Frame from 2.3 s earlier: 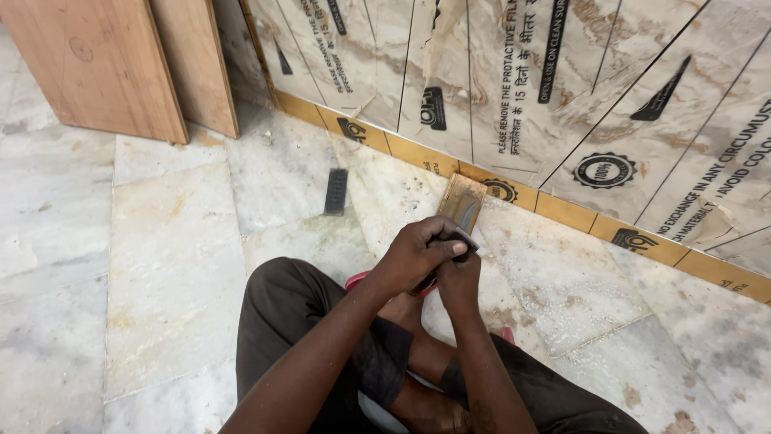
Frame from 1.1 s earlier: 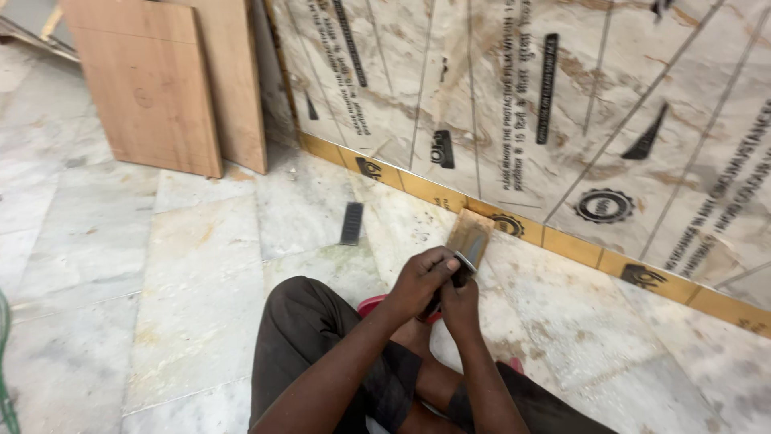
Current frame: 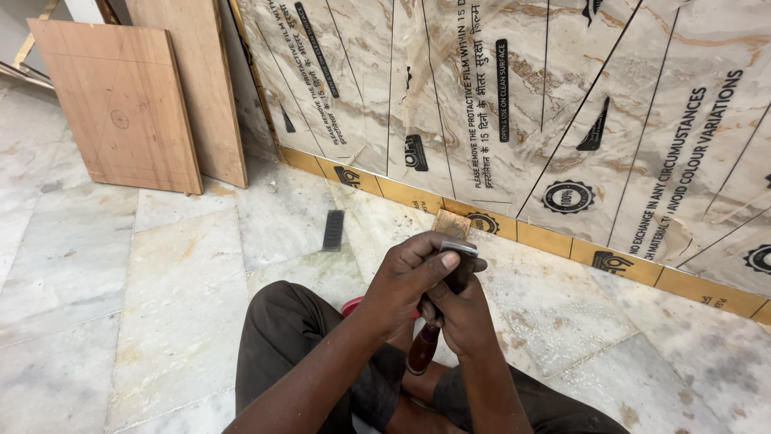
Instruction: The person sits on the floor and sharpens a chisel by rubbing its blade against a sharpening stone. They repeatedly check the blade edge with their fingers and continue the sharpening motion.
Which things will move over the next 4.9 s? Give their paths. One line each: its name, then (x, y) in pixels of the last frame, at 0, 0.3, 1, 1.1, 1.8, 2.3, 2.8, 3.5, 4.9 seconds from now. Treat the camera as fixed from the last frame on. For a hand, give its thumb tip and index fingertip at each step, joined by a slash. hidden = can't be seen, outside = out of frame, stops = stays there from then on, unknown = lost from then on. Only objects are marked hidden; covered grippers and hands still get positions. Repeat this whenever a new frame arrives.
chisel with brown wooden handle: (438, 306) (448, 309) (431, 313) (426, 314) (437, 320) (431, 291) (434, 315) (445, 306) (457, 306)
left hand: (451, 253)/(467, 251) (458, 254)/(465, 237) (431, 256)/(430, 254) (428, 255)/(428, 254) (448, 261)/(466, 261) (433, 255)/(445, 257) (447, 281)/(457, 285) (450, 255)/(458, 259) (455, 262)/(452, 264)
right hand: (435, 277)/(427, 283) (442, 272)/(434, 275) (416, 277)/(413, 282) (413, 277)/(410, 281) (429, 281)/(425, 286) (482, 278)/(473, 270) (651, 259)/(644, 249) (445, 297)/(435, 299) (482, 284)/(450, 294)

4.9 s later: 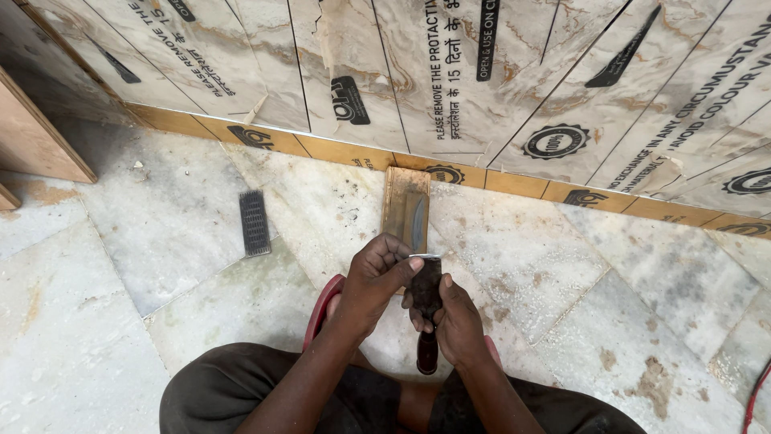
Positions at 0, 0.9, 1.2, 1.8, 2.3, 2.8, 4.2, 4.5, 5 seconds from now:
chisel with brown wooden handle: (426, 311) (425, 318) (424, 317) (425, 318) (426, 317) (426, 317) (422, 313) (423, 314) (463, 265)
left hand: (416, 259)/(411, 259) (411, 255)/(414, 259) (416, 256)/(411, 262) (399, 245)/(409, 264) (420, 263)/(415, 262) (421, 261)/(419, 262) (414, 257)/(407, 268) (413, 256)/(407, 269) (384, 228)/(387, 227)
right hand: (451, 273)/(413, 289) (451, 270)/(408, 285) (447, 268)/(406, 284) (450, 268)/(409, 283) (450, 268)/(413, 285) (452, 269)/(415, 283) (437, 279)/(401, 289) (437, 279)/(401, 288) (441, 259)/(445, 243)

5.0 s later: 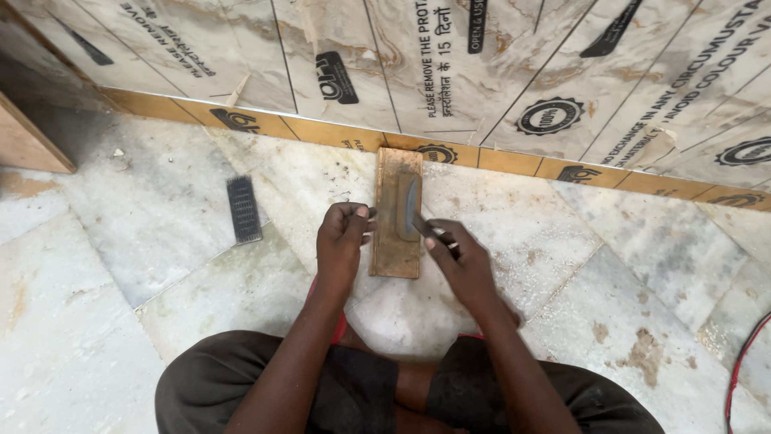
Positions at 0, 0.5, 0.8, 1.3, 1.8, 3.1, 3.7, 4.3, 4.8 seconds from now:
chisel with brown wooden handle: (448, 247) (494, 238) (491, 235) (485, 205) (482, 209) (486, 222) (493, 230) (489, 247) (489, 245)
left hand: (368, 212)/(371, 212) (433, 285)/(422, 237) (430, 278)/(417, 231) (413, 248)/(413, 199) (408, 245)/(412, 203) (419, 256)/(418, 221) (421, 260)/(424, 221) (414, 268)/(414, 234) (414, 271)/(415, 231)
right hand: (427, 242)/(430, 226) (430, 241)/(420, 228) (427, 239)/(419, 224) (424, 203)/(419, 195) (425, 205)/(422, 200) (429, 216)/(423, 209) (433, 221)/(428, 213) (429, 231)/(424, 221) (426, 233)/(420, 220)

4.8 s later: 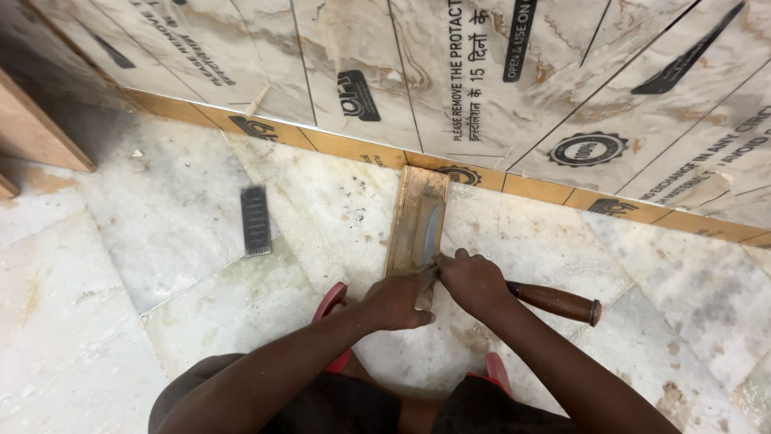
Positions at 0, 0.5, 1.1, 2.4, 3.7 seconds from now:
chisel with brown wooden handle: (514, 289) (513, 286) (515, 278) (516, 251) (536, 219)
left hand: (431, 310)/(435, 265) (429, 306)/(435, 260) (427, 295)/(434, 253) (439, 259)/(441, 233) (444, 246)/(429, 205)
right hand: (446, 269)/(440, 253) (449, 264)/(442, 250) (451, 257)/(443, 239) (455, 231)/(451, 215) (511, 207)/(514, 194)

